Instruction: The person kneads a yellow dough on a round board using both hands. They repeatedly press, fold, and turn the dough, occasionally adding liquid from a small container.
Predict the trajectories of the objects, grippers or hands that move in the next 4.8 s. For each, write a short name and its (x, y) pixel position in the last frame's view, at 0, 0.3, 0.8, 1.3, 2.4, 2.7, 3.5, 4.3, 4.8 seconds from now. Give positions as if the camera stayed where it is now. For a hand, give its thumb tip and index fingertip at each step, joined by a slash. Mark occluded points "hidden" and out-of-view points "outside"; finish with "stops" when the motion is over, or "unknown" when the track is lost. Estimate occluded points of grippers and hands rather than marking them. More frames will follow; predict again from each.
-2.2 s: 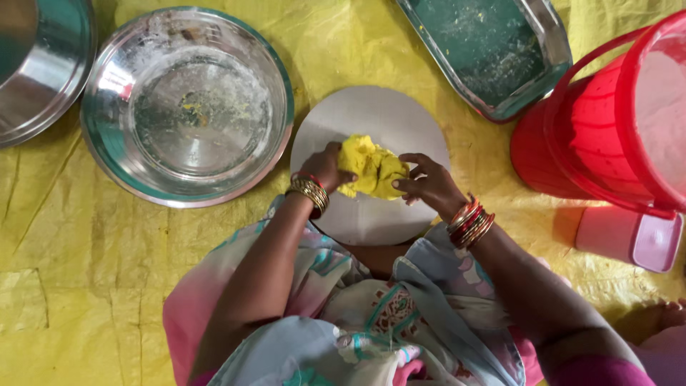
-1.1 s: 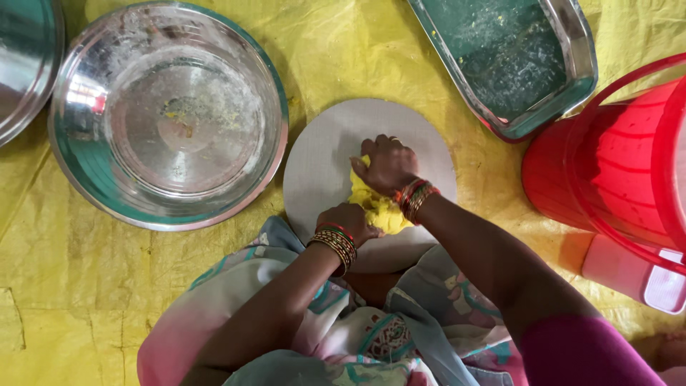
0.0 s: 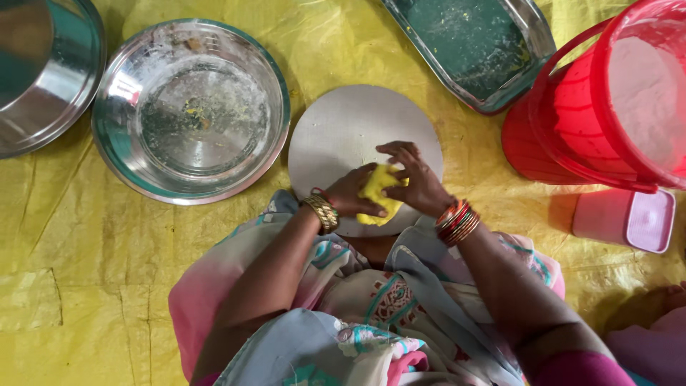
yellow dough: (379, 194) (385, 197) (378, 192) (366, 178) (381, 195) (373, 187) (374, 179) (366, 181) (410, 137)
left hand: (386, 218)/(385, 170) (382, 220)/(384, 181) (373, 203)/(365, 157) (350, 161)/(355, 138) (374, 215)/(374, 172) (361, 194)/(356, 164) (358, 197)/(355, 153) (339, 164)/(328, 141) (323, 167)/(319, 152)
right hand: (385, 196)/(380, 152) (397, 211)/(376, 167) (375, 198)/(366, 150) (367, 162)/(370, 135) (387, 210)/(384, 161) (378, 191)/(372, 156) (385, 189)/(380, 149) (369, 199)/(371, 157) (403, 127)/(409, 112)

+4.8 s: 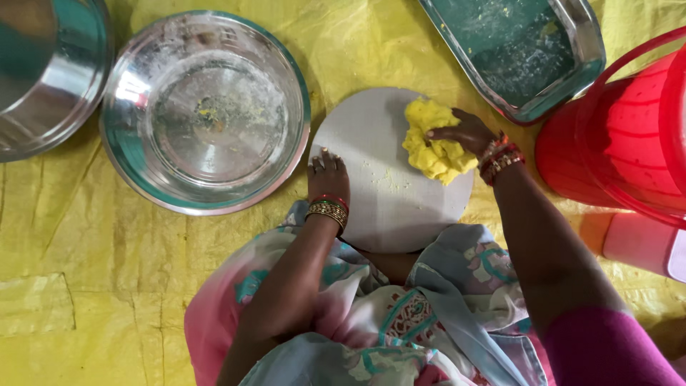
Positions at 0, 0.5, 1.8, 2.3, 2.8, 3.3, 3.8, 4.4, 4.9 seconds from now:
yellow dough: (434, 143) (411, 164) (376, 161) (392, 139) (369, 146) (414, 151) (390, 164) (392, 176) (384, 166)
left hand: (340, 169)/(335, 152) (336, 166)/(332, 150) (339, 161)/(334, 145) (336, 180)/(334, 177) (339, 195)/(339, 176) (337, 196)/(335, 177) (357, 169)/(359, 150) (377, 202)/(391, 150) (386, 188)/(380, 138)
right hand: (428, 133)/(433, 114) (407, 177)/(411, 133) (378, 188)/(377, 144) (392, 163)/(402, 113) (363, 183)/(357, 154) (417, 180)/(425, 138) (398, 221)/(382, 195) (390, 203)/(398, 139) (386, 172)/(393, 136)

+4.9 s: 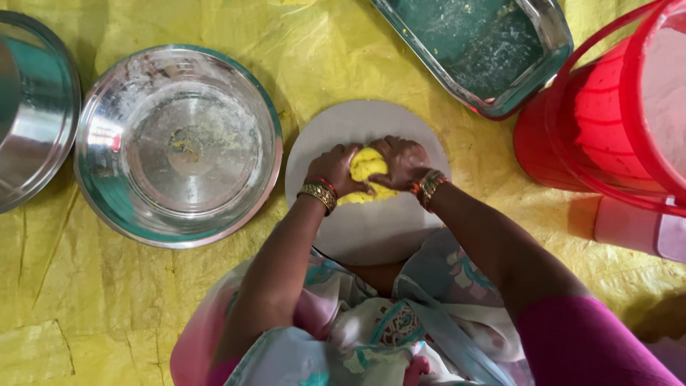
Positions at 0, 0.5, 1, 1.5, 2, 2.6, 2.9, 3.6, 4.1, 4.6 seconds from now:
yellow dough: (368, 174) (373, 184) (375, 211) (382, 217) (370, 166) (374, 196) (369, 196) (366, 177) (372, 182) (369, 208)
left hand: (372, 196)/(360, 146) (364, 209)/(365, 168) (359, 212)/(346, 176) (378, 244)/(361, 192) (353, 183)/(358, 148) (359, 215)/(355, 175) (368, 227)/(356, 169) (365, 206)/(360, 149) (369, 205)/(357, 155) (372, 229)/(358, 179)
right hand: (369, 179)/(372, 143) (378, 208)/(379, 157) (394, 207)/(398, 166) (392, 228)/(378, 187) (412, 180)/(380, 152) (398, 200)/(389, 175) (390, 207)/(387, 169) (369, 196)/(370, 142) (368, 190)/(382, 151) (373, 216)/(375, 171)

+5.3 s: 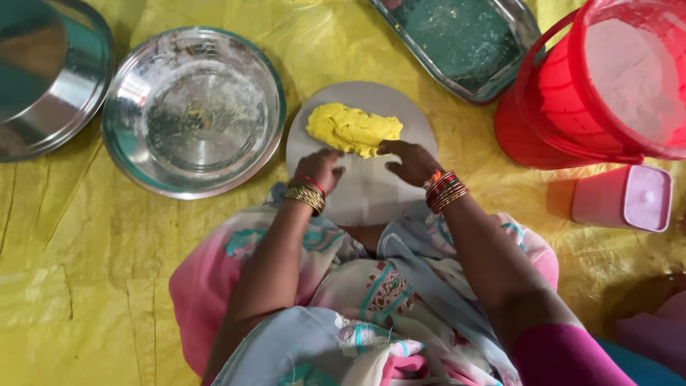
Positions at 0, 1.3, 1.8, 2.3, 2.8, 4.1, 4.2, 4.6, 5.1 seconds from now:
yellow dough: (354, 129) (354, 129) (354, 129) (354, 129) (344, 131) (398, 157) (397, 156) (354, 180) (377, 176)
left hand: (346, 168)/(345, 151) (334, 164)/(324, 155) (323, 169)/(315, 163) (319, 184)/(312, 174) (330, 197)/(324, 185) (191, 301)/(188, 294) (203, 346)/(199, 341) (165, 327)/(159, 327) (363, 184)/(359, 147)
right hand: (385, 166)/(377, 149) (403, 138)/(403, 117) (353, 217)/(348, 212) (350, 209)/(351, 206) (350, 153)/(350, 112) (405, 165)/(419, 122) (401, 165)/(417, 124) (358, 194)/(361, 158) (391, 206)/(367, 172)

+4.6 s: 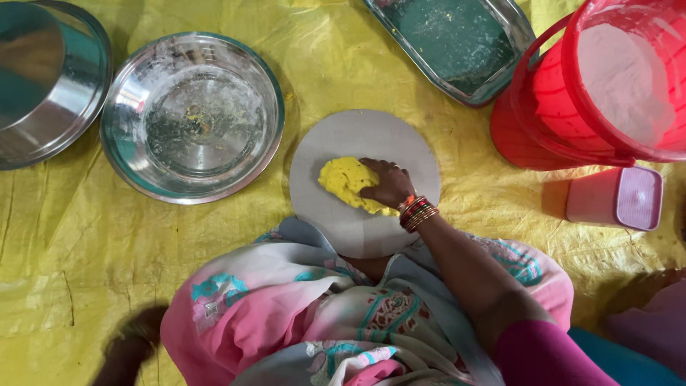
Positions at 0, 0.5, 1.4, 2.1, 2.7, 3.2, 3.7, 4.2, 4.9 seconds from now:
yellow dough: (354, 183) (376, 181) (369, 191) (375, 185) (364, 169) (381, 188) (370, 176) (365, 178) (361, 181)
left hand: (166, 331)/(160, 331) (361, 187)/(357, 150) (385, 238)/(348, 209) (386, 229)/(352, 201) (341, 197)/(338, 157) (345, 216)/(352, 181) (349, 207)/(352, 191) (331, 191)/(329, 168) (315, 200)/(313, 175)
right hand: (357, 196)/(359, 160) (389, 207)/(365, 174) (359, 180)/(365, 149) (375, 168)/(383, 141) (384, 171)/(396, 156) (408, 195)/(415, 175) (428, 173)/(423, 161) (489, 181)/(491, 177) (502, 225)/(502, 223)

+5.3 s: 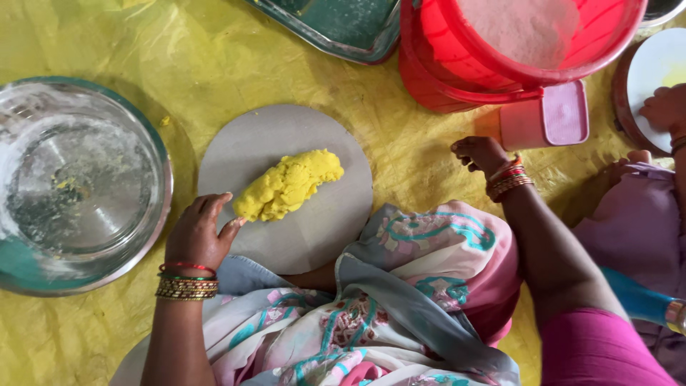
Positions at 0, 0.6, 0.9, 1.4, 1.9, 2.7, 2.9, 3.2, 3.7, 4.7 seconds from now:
yellow dough: (287, 186) (285, 181) (301, 174) (301, 183) (294, 178) (295, 178) (295, 178) (292, 177) (289, 179) (298, 176)
left hand: (241, 222)/(229, 195) (259, 215)/(243, 190) (280, 209)/(253, 167) (290, 217)/(269, 201) (290, 178)/(259, 152) (291, 169)/(274, 156) (297, 176)/(272, 161) (297, 204)/(270, 180) (279, 194)/(251, 183) (275, 179)/(283, 152)
right hand: (451, 147)/(449, 149) (306, 167)/(308, 148) (320, 144)/(315, 132) (316, 152)/(309, 128) (295, 185)/(314, 114) (295, 185)/(306, 115) (298, 178)/(307, 108) (299, 200)/(302, 129) (309, 196)/(299, 130) (330, 180)/(297, 153)

